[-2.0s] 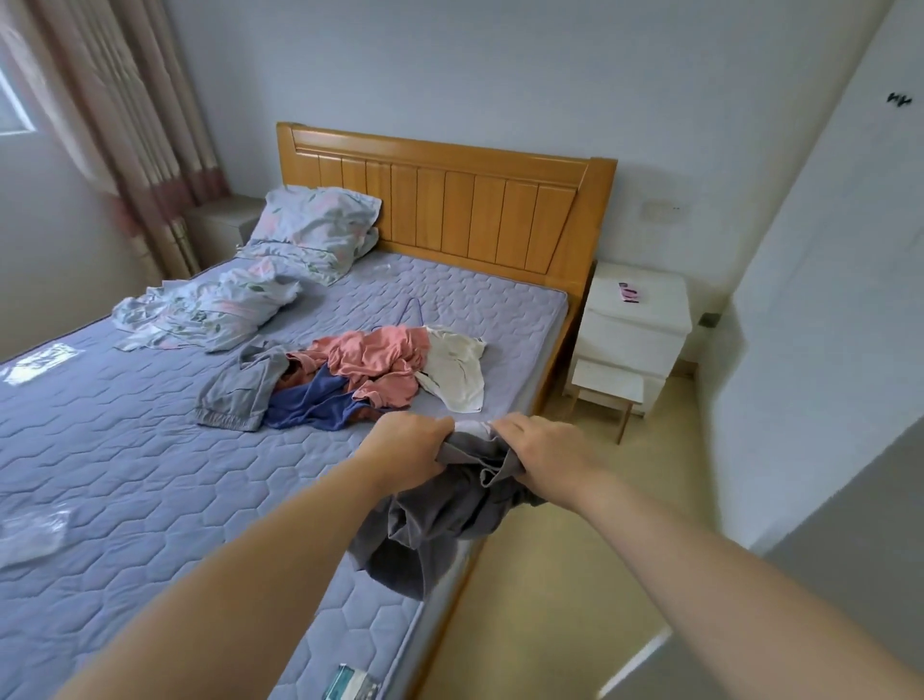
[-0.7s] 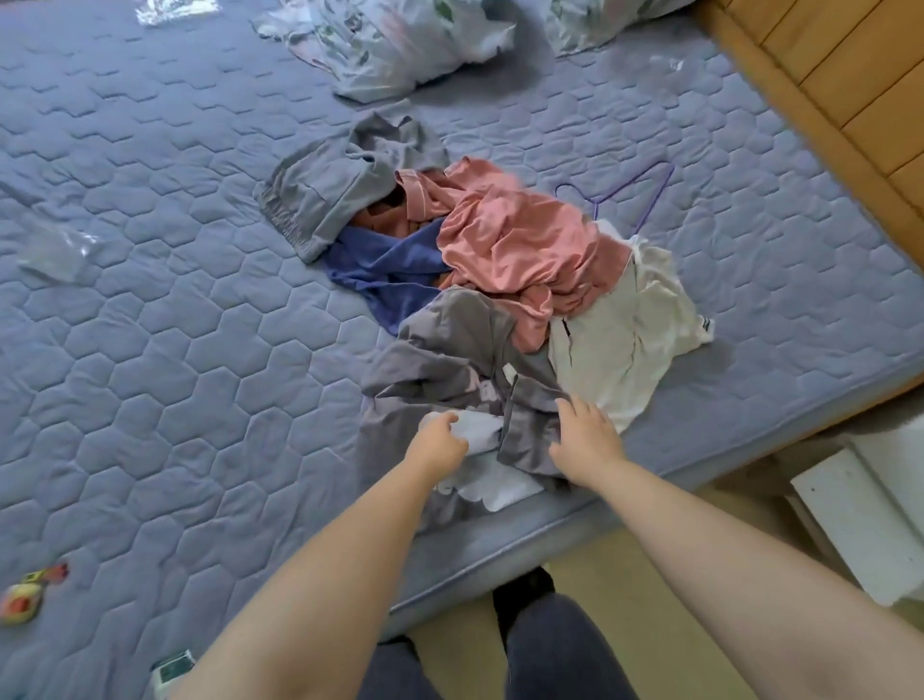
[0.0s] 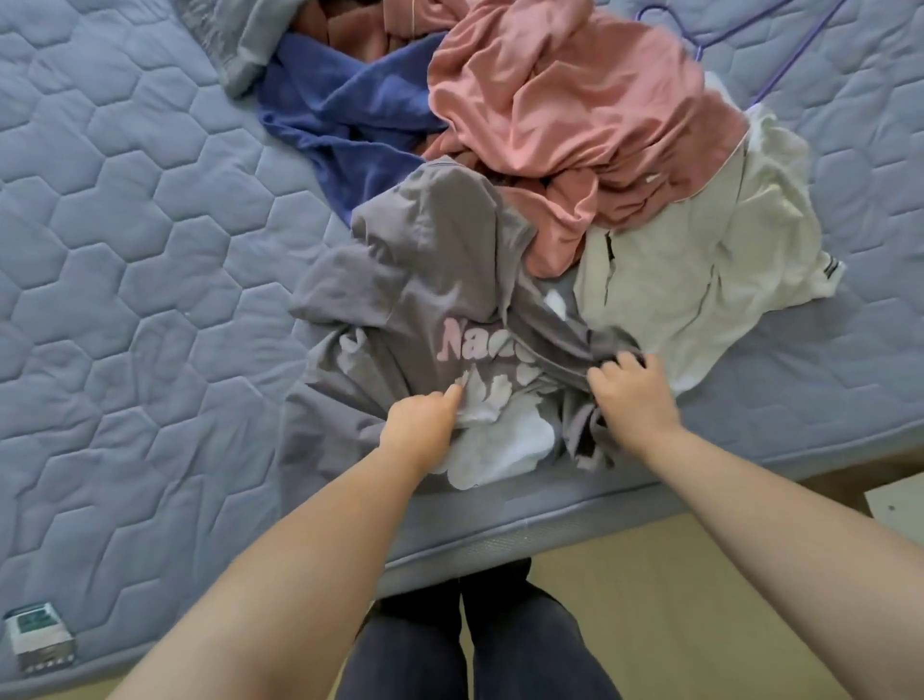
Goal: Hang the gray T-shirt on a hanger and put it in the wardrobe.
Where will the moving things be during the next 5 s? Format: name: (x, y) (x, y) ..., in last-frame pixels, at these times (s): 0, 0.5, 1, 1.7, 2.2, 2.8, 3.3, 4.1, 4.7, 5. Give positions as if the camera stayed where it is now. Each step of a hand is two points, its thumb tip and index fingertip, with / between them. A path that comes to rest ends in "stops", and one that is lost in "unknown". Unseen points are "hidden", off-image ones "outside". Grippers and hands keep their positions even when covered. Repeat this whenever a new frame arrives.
gray printed T-shirt: (440, 332) (456, 356) (475, 374) (606, 43) outside (514, 84) (466, 19) (457, 141) (680, 364) (571, 403)
left hand: (434, 419)/(451, 380) (469, 433)/(468, 412) (535, 358)/(585, 261) unknown
right hand: (627, 409)/(615, 399) (588, 368)/(638, 334) (636, 376)/(610, 372) unknown

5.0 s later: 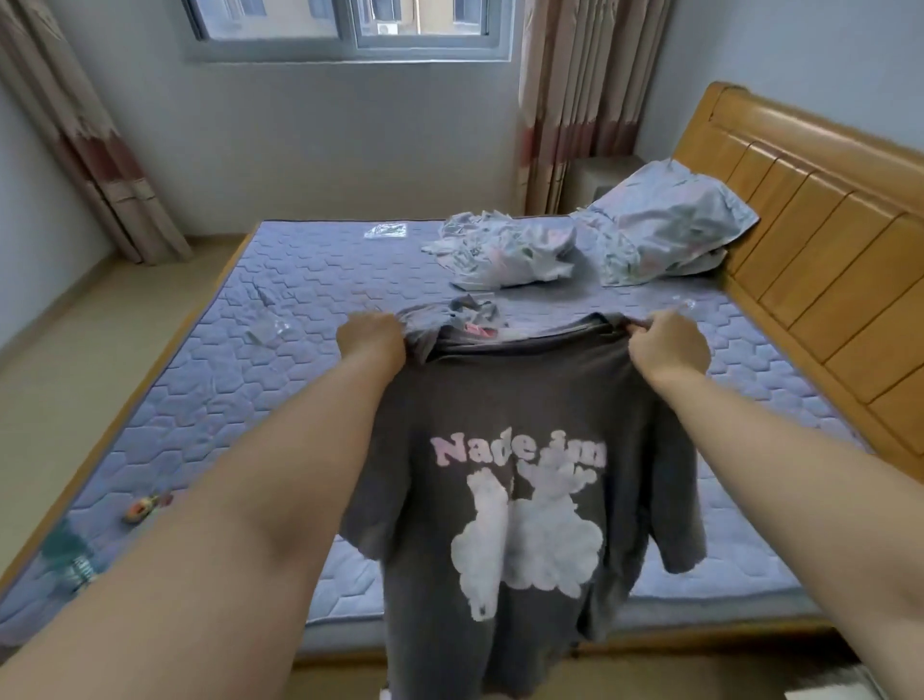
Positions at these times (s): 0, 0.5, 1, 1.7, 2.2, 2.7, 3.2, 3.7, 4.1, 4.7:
gray printed T-shirt: (517, 498) (507, 495) (464, 482) (464, 482) (464, 482) (464, 482) (464, 482) (464, 482) (464, 482) (503, 502)
purple hanger: (618, 351) (618, 351) (618, 351) (618, 351) (618, 351) (623, 357) (676, 406) (699, 371) (598, 358) (542, 386)
left hand: (383, 340)/(380, 327) (500, 356)/(485, 333) (542, 429)/(541, 397) (586, 435)/(580, 400) (580, 439)/(574, 409) (577, 436)/(571, 411) (584, 438)/(576, 412) (584, 459)/(574, 446) (519, 436)/(515, 421) (490, 382)/(470, 373)
right hand: (639, 329)/(642, 337) (564, 365)/(575, 357) (584, 441)/(591, 428) (597, 438)/(605, 424) (601, 391)/(603, 379) (620, 391)/(618, 386) (684, 452)/(683, 452) (677, 430)/(673, 435) (597, 408)/(595, 418) (554, 429)/(550, 434)

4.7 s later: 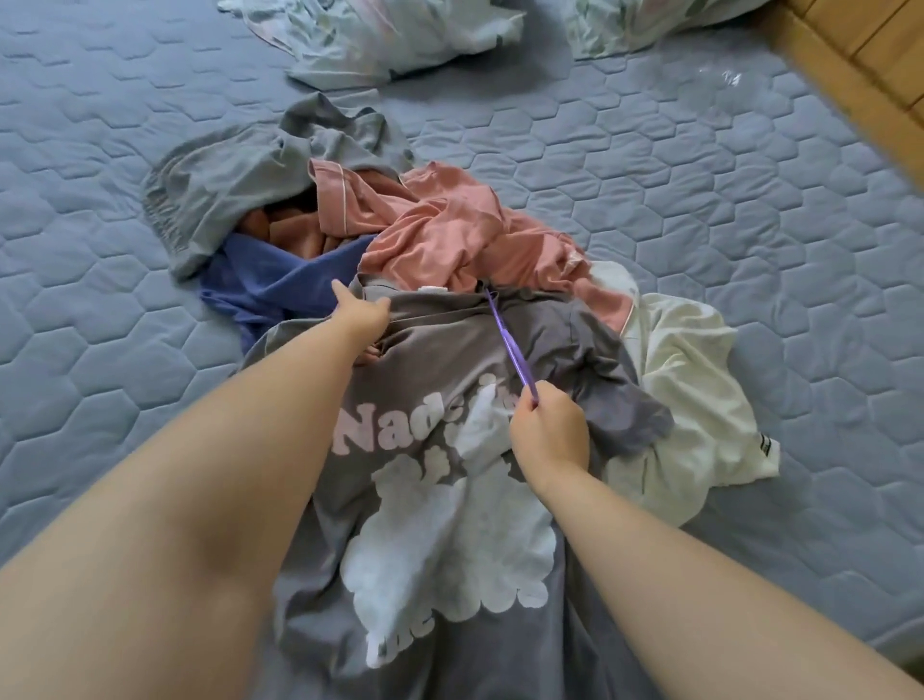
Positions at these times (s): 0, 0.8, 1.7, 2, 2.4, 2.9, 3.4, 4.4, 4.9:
gray printed T-shirt: (448, 476) (457, 494) hidden hidden hidden hidden hidden hidden hidden
purple hanger: (523, 368) (616, 356) hidden hidden hidden hidden hidden hidden hidden
left hand: (383, 297)/(335, 278) (401, 329)/(405, 299) unknown
right hand: (535, 396)/(531, 416) (633, 354)/(615, 375) unknown

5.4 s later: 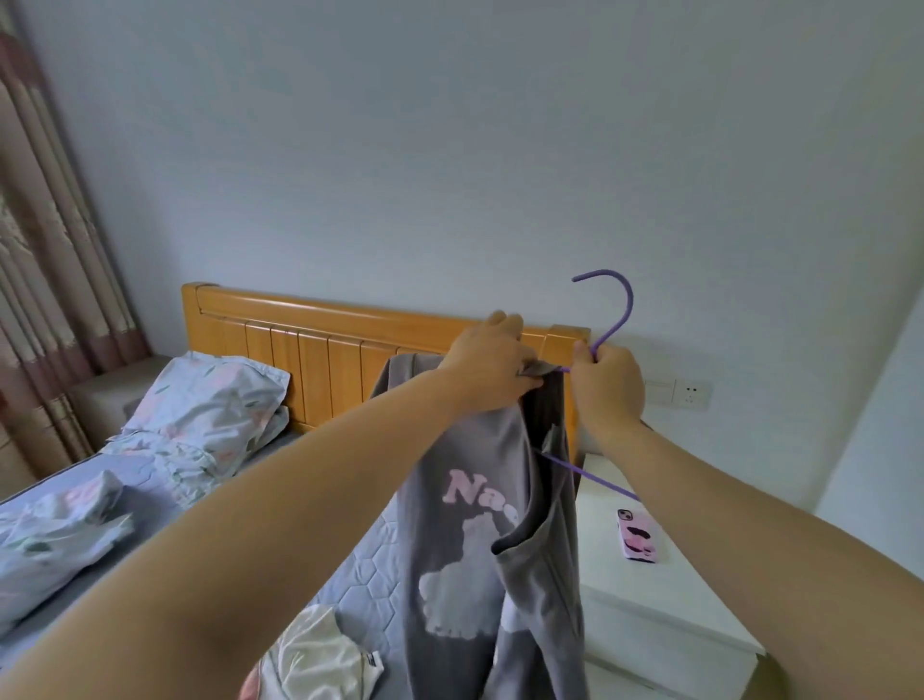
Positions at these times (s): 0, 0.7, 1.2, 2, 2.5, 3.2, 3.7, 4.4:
gray printed T-shirt: (484, 534) (459, 527) (433, 508) (471, 550) (494, 547) (490, 538) (492, 518) (595, 487)
purple hanger: (570, 397) (508, 317) (451, 320) (445, 406) (478, 361) (486, 342) (492, 344) (628, 331)
left hand: (539, 371)/(518, 372) (476, 320)/(458, 344) (427, 333)/(422, 347) (399, 418)/(389, 433) (416, 386)/(404, 400) (410, 355)/(409, 372) (420, 358)/(423, 375) (472, 372)/(470, 376)
right hand: (584, 339)/(576, 366) (508, 401)/(501, 385) (542, 494)/(549, 498) (569, 388)/(557, 397) (540, 352)/(562, 382) (584, 352)/(574, 356) (582, 359)/(583, 364) (710, 352)/(701, 360)

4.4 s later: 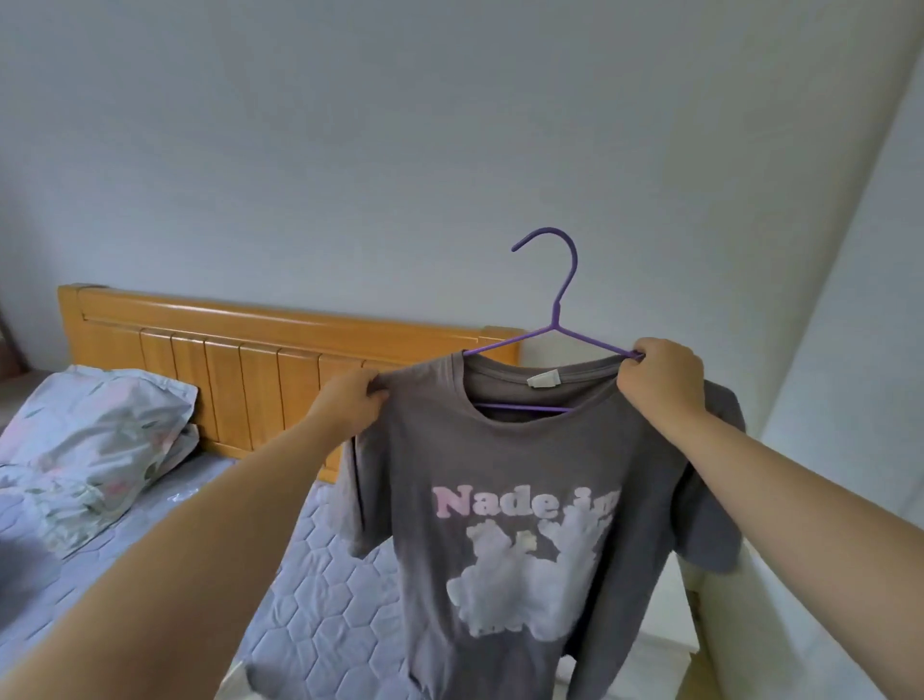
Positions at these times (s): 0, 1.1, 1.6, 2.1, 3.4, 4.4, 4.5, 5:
gray printed T-shirt: (520, 520) outside hidden hidden hidden hidden hidden hidden
purple hanger: (553, 339) outside hidden hidden hidden hidden hidden hidden
left hand: (381, 391)/(380, 395) outside unknown

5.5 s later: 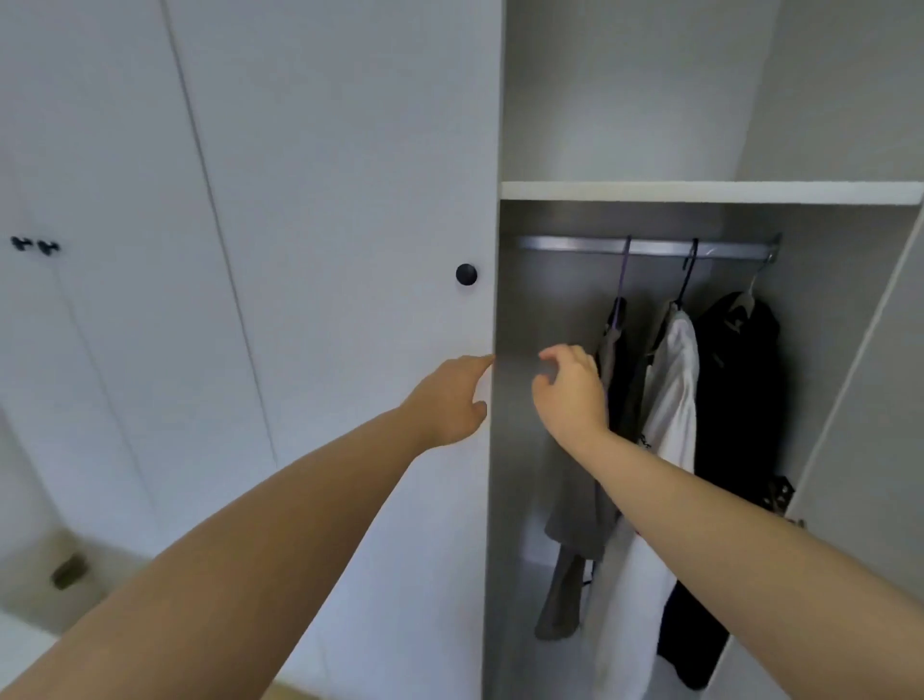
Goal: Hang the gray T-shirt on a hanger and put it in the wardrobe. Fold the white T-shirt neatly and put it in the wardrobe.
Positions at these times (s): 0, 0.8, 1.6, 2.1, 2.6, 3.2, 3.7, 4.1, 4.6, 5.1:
left hand: (483, 394)/(489, 346) outside unknown
right hand: (546, 373)/(543, 353) outside unknown

